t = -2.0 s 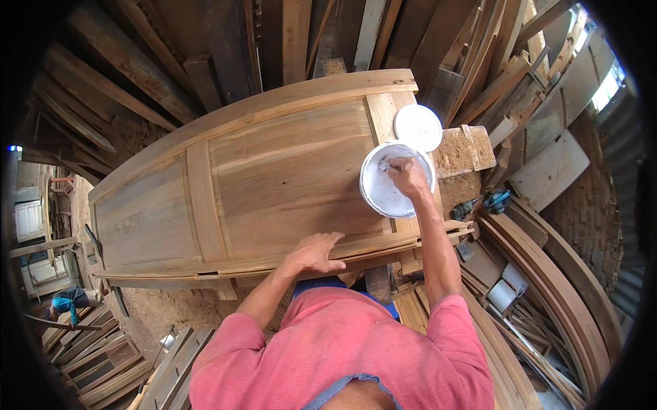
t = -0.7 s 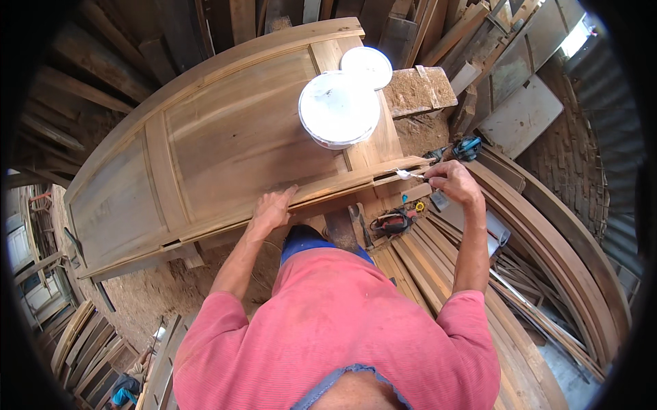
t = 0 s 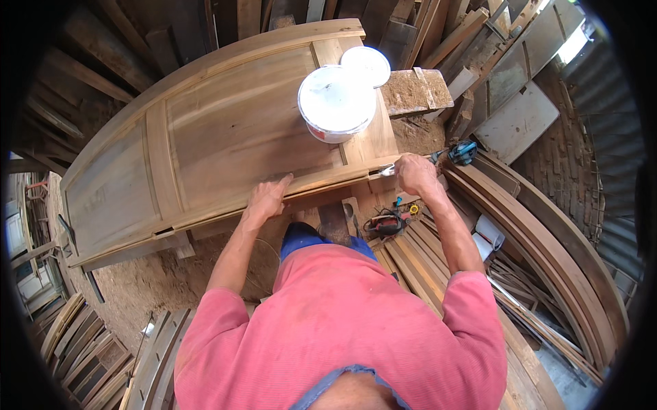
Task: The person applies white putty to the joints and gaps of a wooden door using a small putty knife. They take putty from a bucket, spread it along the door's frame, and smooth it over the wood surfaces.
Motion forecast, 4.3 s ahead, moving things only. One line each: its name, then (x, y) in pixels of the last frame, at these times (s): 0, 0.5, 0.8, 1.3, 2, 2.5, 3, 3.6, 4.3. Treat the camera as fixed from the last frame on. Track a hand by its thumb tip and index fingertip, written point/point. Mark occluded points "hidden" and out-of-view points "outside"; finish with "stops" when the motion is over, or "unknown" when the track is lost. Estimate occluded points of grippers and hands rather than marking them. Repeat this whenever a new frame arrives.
small putty knife: (390, 171) (393, 163) (382, 167) (372, 168) (375, 118) (328, 100) (333, 99) (409, 133) (390, 169)
right hand: (410, 173)/(407, 172) (410, 157)/(409, 157) (397, 163)/(395, 163) (388, 165)/(387, 166) (392, 121)/(389, 114) (335, 100)/(330, 96) (345, 100)/(340, 97) (429, 139)/(423, 135) (404, 167)/(399, 165)

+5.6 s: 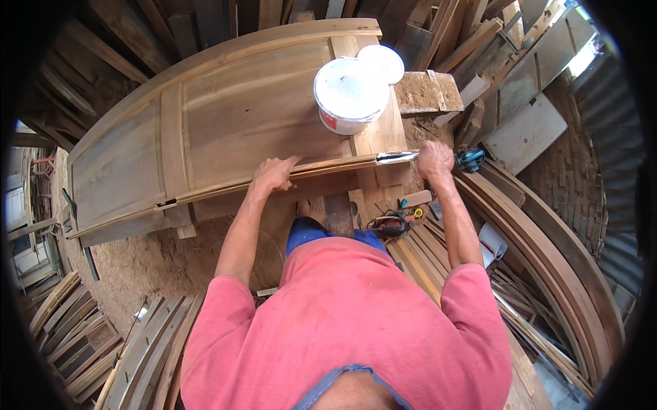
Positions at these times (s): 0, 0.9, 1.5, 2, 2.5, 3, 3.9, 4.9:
small putty knife: (410, 156) (416, 155) (398, 112) (342, 96) (359, 102) (433, 156) (416, 158) (394, 158)
right hand: (425, 156)/(423, 157) (430, 156)/(429, 157) (413, 122)/(413, 116) (350, 94)/(347, 92) (366, 105)/(364, 100) (446, 167)/(444, 161) (430, 166)/(430, 162) (408, 158)/(408, 160)

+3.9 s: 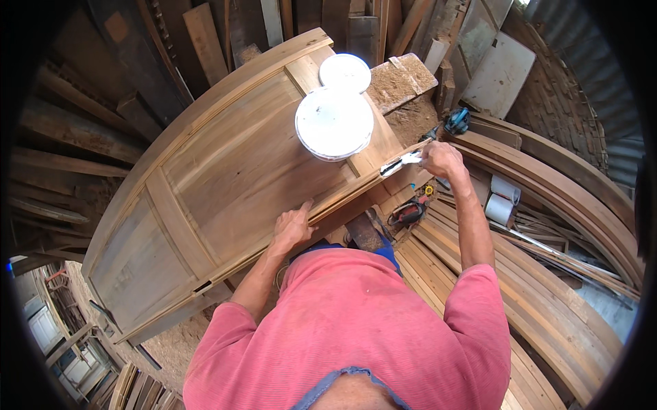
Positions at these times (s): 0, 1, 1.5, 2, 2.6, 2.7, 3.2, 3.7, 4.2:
small putty knife: (414, 158) (394, 165) (390, 168) (397, 168) (389, 169) (404, 160) (413, 156) (423, 157) (401, 174)
right hand: (430, 161)/(428, 156) (407, 160)/(407, 161) (405, 171)/(402, 167) (411, 170)/(411, 166) (404, 171)/(404, 168) (419, 158)/(419, 156) (426, 147)/(427, 145) (434, 165)/(434, 159) (414, 185)/(414, 177)

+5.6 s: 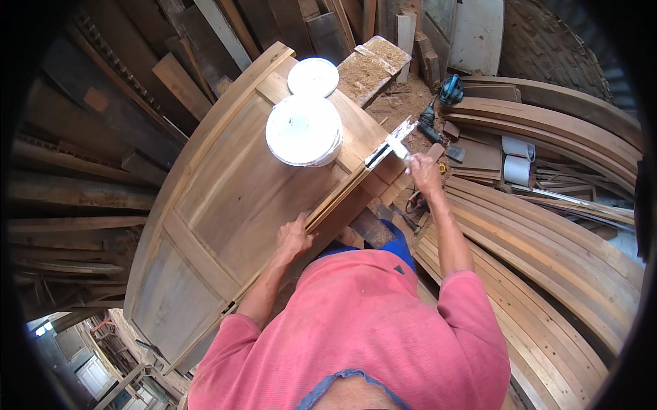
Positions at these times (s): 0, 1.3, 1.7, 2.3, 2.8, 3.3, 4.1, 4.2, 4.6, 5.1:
small putty knife: (401, 151) (387, 162) (400, 153) (424, 133) (404, 152) (386, 172) (398, 158) (392, 158) (404, 144) (379, 158)
right hand: (413, 157)/(410, 164) (402, 168)/(397, 174) (413, 159)/(407, 165) (434, 140)/(429, 145) (415, 159)/(411, 167) (401, 174)/(402, 179) (409, 159)/(412, 158) (405, 161)/(406, 160) (417, 144)/(415, 141) (392, 150)/(390, 148)

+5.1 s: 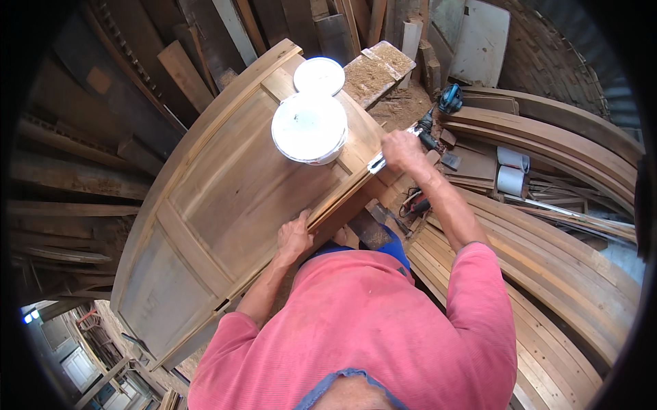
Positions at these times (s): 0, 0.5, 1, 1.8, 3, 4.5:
small putty knife: (381, 160) (412, 136) (397, 144) hidden (393, 140) (404, 189)
right hand: (395, 153)/(392, 151) (426, 139)/(425, 136) (406, 139)/(406, 138) (319, 121)/(317, 119) (416, 147)/(407, 139) (420, 194)/(417, 189)

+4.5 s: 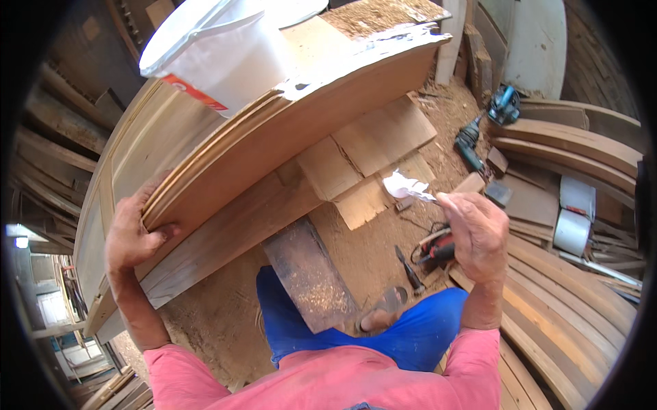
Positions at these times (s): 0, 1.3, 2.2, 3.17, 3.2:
small putty knife: (414, 191) (442, 175) (394, 184) (379, 203) (376, 224)
left hand: (172, 234)/(170, 177) (170, 216)/(155, 155) (188, 212)/(141, 138) stops
right hand: (453, 210)/(447, 196) (459, 196)/(460, 176) (427, 202)/(423, 192) (416, 223)/(416, 218) (414, 229)/(414, 225)

